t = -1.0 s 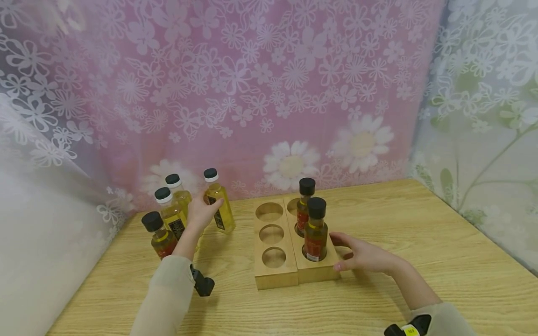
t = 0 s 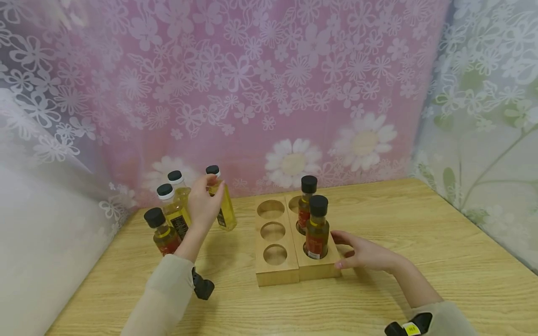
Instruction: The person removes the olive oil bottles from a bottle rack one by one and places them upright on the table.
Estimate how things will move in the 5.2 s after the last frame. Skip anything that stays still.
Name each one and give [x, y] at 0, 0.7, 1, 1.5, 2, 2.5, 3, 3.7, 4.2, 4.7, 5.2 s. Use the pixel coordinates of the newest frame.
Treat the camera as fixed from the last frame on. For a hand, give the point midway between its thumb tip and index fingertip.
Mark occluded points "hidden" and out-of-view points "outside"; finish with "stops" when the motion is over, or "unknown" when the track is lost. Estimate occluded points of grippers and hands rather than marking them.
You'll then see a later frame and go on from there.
olive oil bottle with red label and black cap: [306, 205] [306, 205] [306, 205] [306, 205] [306, 205] [305, 206] [305, 207] [297, 194] [275, 188] [258, 189] [241, 193]
left hand: [227, 179] [271, 189] [288, 194] [303, 198] [315, 203] [316, 206] [315, 208] [305, 190] [283, 182] [266, 184] [249, 187]

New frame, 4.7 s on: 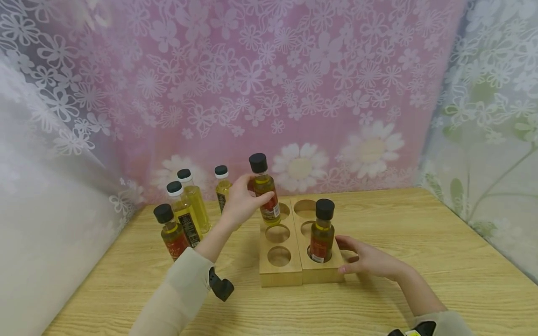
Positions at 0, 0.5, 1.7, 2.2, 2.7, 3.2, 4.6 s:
olive oil bottle with red label and black cap: [266, 190] [249, 194] [226, 208] [225, 213] stops
left hand: [273, 186] [257, 188] [233, 200] [232, 205] [232, 208] [231, 208] [296, 219]

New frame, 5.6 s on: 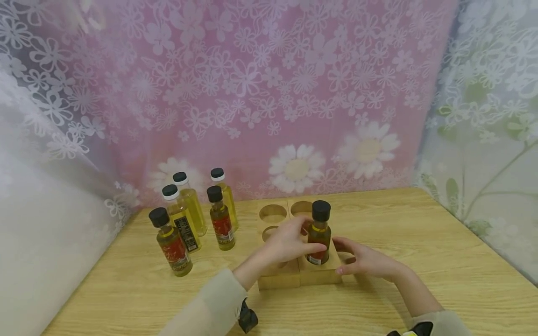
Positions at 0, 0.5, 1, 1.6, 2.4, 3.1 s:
olive oil bottle with red label and black cap: [319, 236] [318, 236] [311, 224] [260, 207] [213, 233] [206, 241]
left hand: [326, 234] [329, 236] [318, 220] [269, 203] [219, 226] [211, 235]

